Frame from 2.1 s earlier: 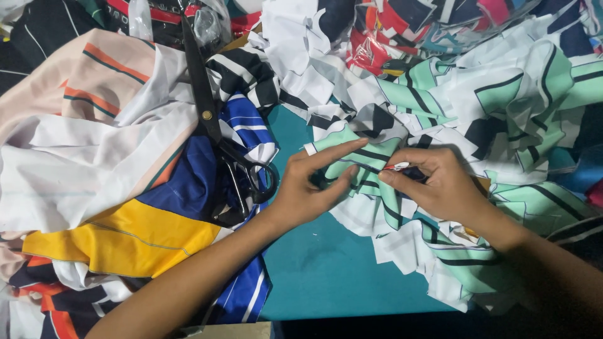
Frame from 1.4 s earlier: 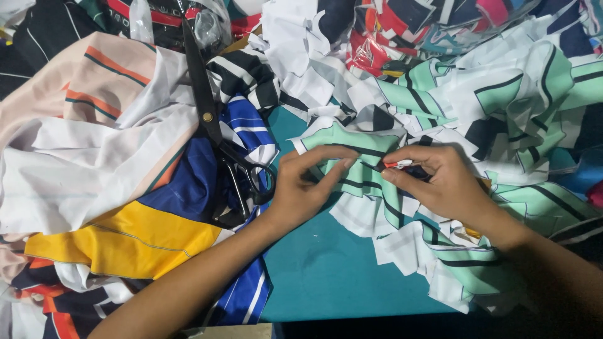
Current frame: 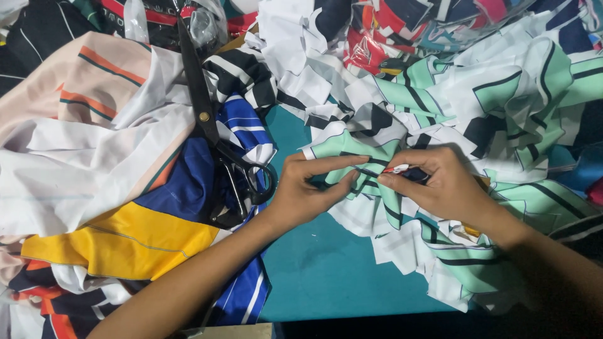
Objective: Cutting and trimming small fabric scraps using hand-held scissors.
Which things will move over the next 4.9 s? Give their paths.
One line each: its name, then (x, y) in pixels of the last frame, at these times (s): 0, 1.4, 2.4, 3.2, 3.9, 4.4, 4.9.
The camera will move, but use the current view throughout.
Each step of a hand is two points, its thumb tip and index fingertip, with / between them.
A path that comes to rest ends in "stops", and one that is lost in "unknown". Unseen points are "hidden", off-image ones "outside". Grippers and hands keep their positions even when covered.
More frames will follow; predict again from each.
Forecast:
left hand: (354, 177)/(365, 159) (357, 179)/(366, 160) (360, 182)/(371, 161) (358, 173)/(366, 147) (352, 164)/(351, 133) (360, 178)/(359, 157) (362, 168)/(373, 154)
right hand: (380, 173)/(381, 178) (373, 173)/(374, 180) (368, 175)/(366, 178) (367, 176)/(362, 177) (391, 174)/(382, 162) (375, 180)/(375, 175) (383, 169)/(385, 167)

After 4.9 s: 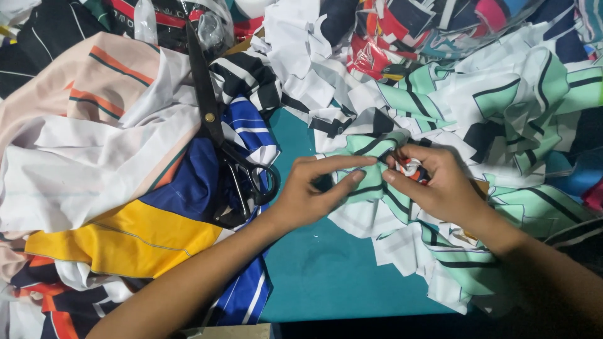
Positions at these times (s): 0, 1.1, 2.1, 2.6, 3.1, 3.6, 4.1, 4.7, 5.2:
small thread snips with fabric-wrapped handle: (409, 168) (411, 165) (404, 174) (400, 192) stops
left hand: (366, 169)/(377, 156) (349, 163)/(359, 142) (363, 181)/(374, 163) (371, 185)/(374, 173) (369, 184)/(373, 175) (369, 183)/(371, 174) (370, 185)/(369, 175) (370, 188)/(370, 175) (367, 185)/(369, 165)
right hand: (386, 172)/(388, 170) (391, 175)/(398, 162) (389, 186)/(385, 183) (386, 182)/(384, 196) (395, 179)/(394, 171) (390, 181)/(386, 187) (387, 181)/(392, 201) stops

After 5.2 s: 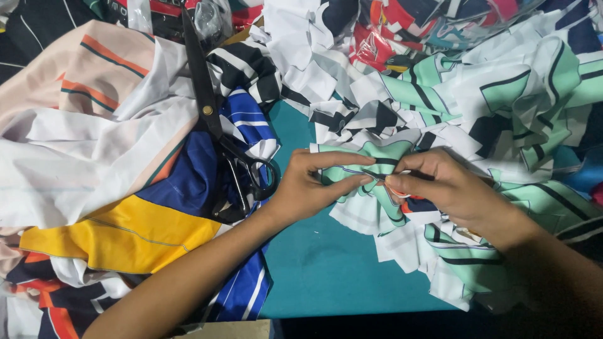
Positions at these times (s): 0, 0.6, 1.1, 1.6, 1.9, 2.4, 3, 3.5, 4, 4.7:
mint green fabric strip with black stripes: (369, 169) (372, 171) (371, 174) (371, 175) (371, 176) (370, 177) (370, 172) (368, 169) (358, 156) (364, 158)
small thread snips with fabric-wrapped handle: (401, 191) (400, 193) (399, 194) (399, 193) (399, 193) (398, 194) (400, 192) (396, 180) (405, 163) (408, 172)
left hand: (369, 182)/(371, 161) (370, 185)/(376, 163) (372, 187)/(379, 167) (373, 186)/(375, 175) (373, 188)/(374, 175) (372, 188)/(374, 177) (370, 181)/(375, 165) (369, 180)/(373, 157) (348, 145)/(347, 125) (348, 153)/(358, 132)
right hand: (387, 179)/(392, 198) (383, 182)/(378, 193) (381, 183)/(387, 203) (383, 181)/(387, 201) (385, 180)/(387, 201) (383, 180)/(387, 202) (384, 180)/(389, 200) (389, 190)/(375, 195) (389, 180)/(378, 176) (397, 183)/(392, 189)

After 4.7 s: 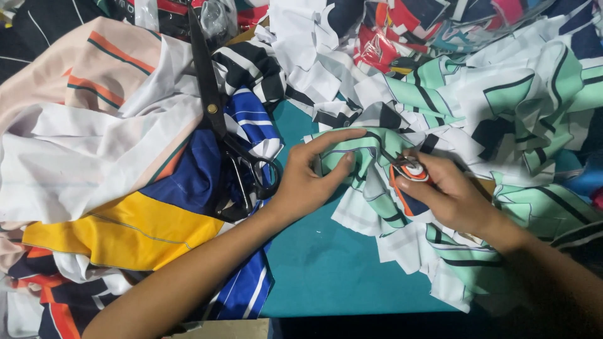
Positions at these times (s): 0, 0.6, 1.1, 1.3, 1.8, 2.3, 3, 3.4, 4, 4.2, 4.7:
mint green fabric strip with black stripes: (369, 158) (368, 159) (371, 168) (371, 169) (369, 163) (370, 166) (372, 170) stops
small thread snips with fabric-wrapped handle: (412, 173) (403, 161) (404, 170) (403, 171) (405, 167) (407, 169) stops
left hand: (353, 153)/(363, 132) (358, 159)/(363, 139) (366, 175)/(377, 156) (365, 175)/(379, 157) (359, 167)/(371, 146) (366, 174)/(377, 150) (367, 178)/(379, 155) (369, 179)/(383, 158) stops
right hand: (401, 184)/(395, 190) (397, 173)/(391, 146) (397, 184)/(398, 153) (395, 185)/(395, 156) (397, 181)/(393, 150) (398, 180)/(394, 154) (397, 182)/(391, 159) stops

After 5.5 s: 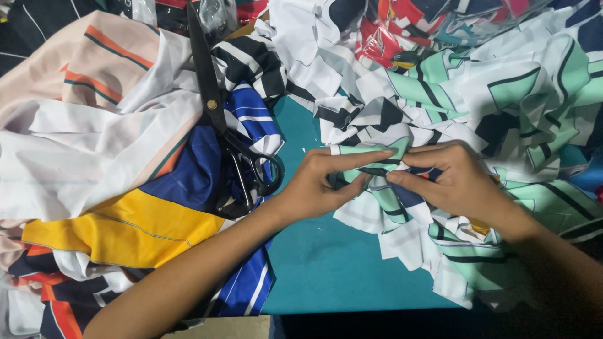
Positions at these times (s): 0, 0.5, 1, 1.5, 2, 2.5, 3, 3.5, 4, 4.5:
mint green fabric strip with black stripes: (376, 168) (375, 168) (377, 167) (375, 167) (375, 168) (376, 169) (372, 157) (370, 154) (378, 159) (379, 162)
small thread snips with fabric-wrapped handle: (404, 169) (404, 170) (404, 170) (402, 171) (401, 172) (401, 172) (405, 157) (407, 154) (406, 164) (405, 165)
left hand: (368, 176)/(389, 155) (368, 176)/(388, 154) (368, 177)/(388, 153) (368, 178)/(388, 154) (367, 179)/(389, 157) (369, 181)/(389, 156) (363, 162)/(371, 120) (356, 149)/(364, 138) (365, 162)/(377, 143) (367, 165)/(379, 145)
right hand: (392, 180)/(382, 158) (391, 180)/(381, 163) (391, 180)/(383, 161) (390, 179)/(383, 160) (388, 181)/(380, 168) (389, 182)/(386, 180) (397, 167)/(396, 145) (400, 163)/(395, 144) (395, 170)/(394, 150) (392, 172)/(389, 163)

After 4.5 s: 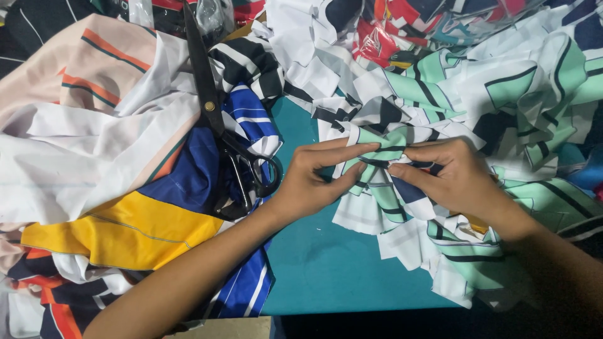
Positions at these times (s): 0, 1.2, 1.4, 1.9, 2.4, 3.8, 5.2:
small thread snips with fabric-wrapped handle: (403, 165) (400, 167) (401, 166) (400, 166) (397, 168) (394, 170) (390, 170)
left hand: (365, 165)/(376, 145) (364, 170)/(378, 147) (365, 169)/(377, 146) (363, 170)/(375, 146) (365, 175)/(379, 149) (368, 179)/(381, 148) (371, 180)/(385, 146)
right hand: (390, 172)/(388, 163) (388, 167)/(408, 191) (386, 166)/(412, 193) (385, 167)/(418, 193) (385, 170)/(409, 194) (388, 172)/(413, 195) (380, 170)/(401, 195)

